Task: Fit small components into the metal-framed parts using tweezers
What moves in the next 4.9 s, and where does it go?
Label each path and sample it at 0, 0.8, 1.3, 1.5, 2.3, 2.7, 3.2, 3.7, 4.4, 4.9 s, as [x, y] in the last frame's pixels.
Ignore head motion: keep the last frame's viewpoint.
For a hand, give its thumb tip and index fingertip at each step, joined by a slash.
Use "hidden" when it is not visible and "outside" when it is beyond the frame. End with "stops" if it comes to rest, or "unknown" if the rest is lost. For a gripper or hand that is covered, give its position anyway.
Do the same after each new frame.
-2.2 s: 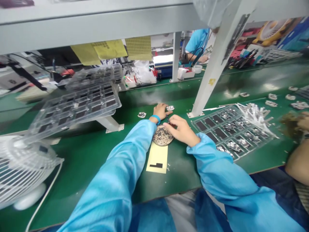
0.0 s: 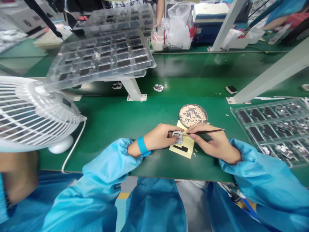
black tweezers: [204, 132] [203, 133] [203, 129] [204, 131] [206, 133] [224, 128] [299, 125] [272, 115] [193, 125] [191, 122]
small metal-framed watch case: [177, 137] [178, 135] [178, 135] [179, 134] [184, 131] [186, 131] [190, 139] [184, 135] [176, 129] [179, 125]
small screen module: hidden hidden hidden hidden hidden hidden [289, 126] [255, 115] [179, 126] [178, 124]
left hand: [177, 138]/[184, 132] [179, 136]/[184, 132] [179, 135]/[183, 131] [181, 133]/[183, 128] [186, 132]/[185, 127] [183, 130]/[183, 122] [189, 133]/[185, 132] [183, 125]/[182, 127] [176, 118]/[176, 120] [175, 122]/[180, 119]
right hand: [192, 137]/[189, 133] [191, 138]/[189, 134] [193, 136]/[192, 136] [199, 135]/[199, 134] [192, 138]/[191, 135] [216, 129]/[209, 130] [289, 126]/[293, 122] [254, 117]/[254, 115] [182, 134]/[183, 135] [182, 127]/[185, 135]

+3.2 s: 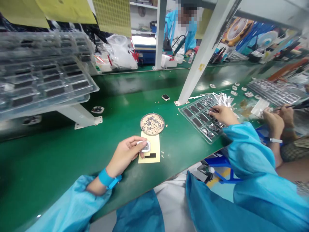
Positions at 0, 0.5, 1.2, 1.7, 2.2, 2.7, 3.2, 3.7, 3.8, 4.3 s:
black tweezers: [214, 110] [194, 110] [150, 133] [148, 131] [150, 129] [148, 132] [149, 132] [150, 135] [150, 135] [152, 129]
small metal-framed watch case: [144, 146] [138, 145] [129, 143] [128, 139] [129, 138] [133, 138] [135, 139] [133, 139] [133, 139] [139, 133]
small screen module: [211, 112] [187, 112] [138, 138] [138, 137] [138, 136] [141, 137] hidden hidden hidden hidden
left hand: [148, 142]/[147, 141] [141, 136]/[144, 137] [134, 132]/[136, 133] [133, 135]/[138, 131] [141, 141]/[139, 130] [143, 141]/[143, 133] [142, 143]/[146, 137] [141, 142]/[144, 137] [141, 142]/[144, 137] [141, 131]/[143, 133]
right hand: [210, 112]/[212, 109] [186, 113]/[187, 112] [141, 144]/[145, 144] [141, 138]/[147, 144] [142, 136]/[149, 140] [139, 141]/[144, 138] [137, 140]/[146, 140] [145, 139]/[142, 137] [145, 139]/[141, 138] [148, 131]/[147, 129]

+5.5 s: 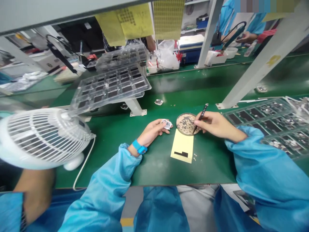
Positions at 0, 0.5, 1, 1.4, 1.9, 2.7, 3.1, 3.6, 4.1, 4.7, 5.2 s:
black tweezers: [200, 118] [189, 137] [188, 139] [193, 136] [193, 137] [193, 135] [243, 117] [291, 143] [216, 122] [184, 131] [185, 129]
small metal-framed watch case: [167, 124] [163, 133] [171, 140] [169, 139] [168, 139] [168, 136] [173, 135] [179, 142] [172, 142] [165, 132] [167, 132]
small screen module: hidden hidden hidden hidden hidden hidden hidden [276, 144] [205, 132] [174, 132] [174, 132]
left hand: [168, 122]/[171, 122] [175, 129]/[172, 131] [176, 141]/[179, 139] [176, 140]/[178, 137] [176, 139]/[178, 137] [174, 139]/[177, 133] [175, 137]/[170, 131] [181, 144]/[175, 139] [180, 140]/[176, 139] [170, 129]/[175, 127] [177, 138]/[177, 126]
right hand: [193, 123]/[194, 123] [183, 145]/[183, 142] [181, 145]/[181, 144] [185, 140]/[185, 138] [184, 140]/[184, 139] [186, 140]/[188, 139] [231, 110]/[221, 123] [274, 146]/[279, 141] [205, 129]/[201, 127] [176, 136]/[180, 142] [178, 132]/[181, 139]

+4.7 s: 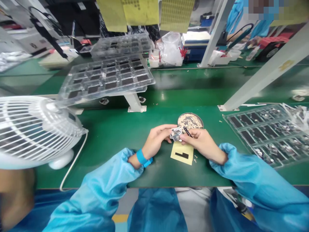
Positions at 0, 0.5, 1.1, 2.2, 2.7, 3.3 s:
black tweezers: [187, 132] [189, 130] [191, 130] [188, 130] [192, 128] [188, 135]
left hand: [173, 129]/[178, 127] [180, 139]/[179, 127] [182, 140]/[180, 127] [179, 137]/[181, 130] [177, 137]/[180, 130] [175, 137]/[180, 130]
right hand: [180, 137]/[182, 143] [182, 133]/[183, 140] [181, 137]/[185, 130] [177, 133]/[181, 135] [182, 132]/[181, 129] [182, 138]/[180, 136]

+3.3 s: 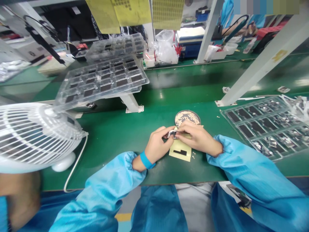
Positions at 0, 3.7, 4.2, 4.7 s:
black tweezers: [184, 133] hidden hidden [215, 107]
small metal-framed watch case: [172, 133] [143, 103] stops
left hand: [172, 135]/[176, 127] [161, 122]/[164, 118] [162, 122]/[165, 119] [162, 121]/[167, 119]

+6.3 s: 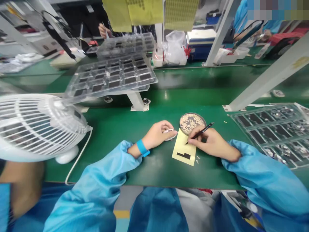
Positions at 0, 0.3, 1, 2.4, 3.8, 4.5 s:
black tweezers: [199, 133] [196, 139] [210, 136] [207, 138] [200, 136] [304, 145]
small metal-framed watch case: [170, 133] [176, 143] [179, 140] [179, 140] [181, 137] [186, 138]
left hand: [177, 132]/[173, 130] [183, 140]/[182, 138] [184, 142]/[180, 138] [183, 138]/[183, 136] [179, 134]/[181, 131] [184, 136]/[179, 132]
right hand: [189, 141]/[190, 139] [188, 147]/[189, 144] [196, 140]/[200, 137] [191, 142]/[192, 138] [191, 143]/[193, 141] [285, 146]/[288, 140]

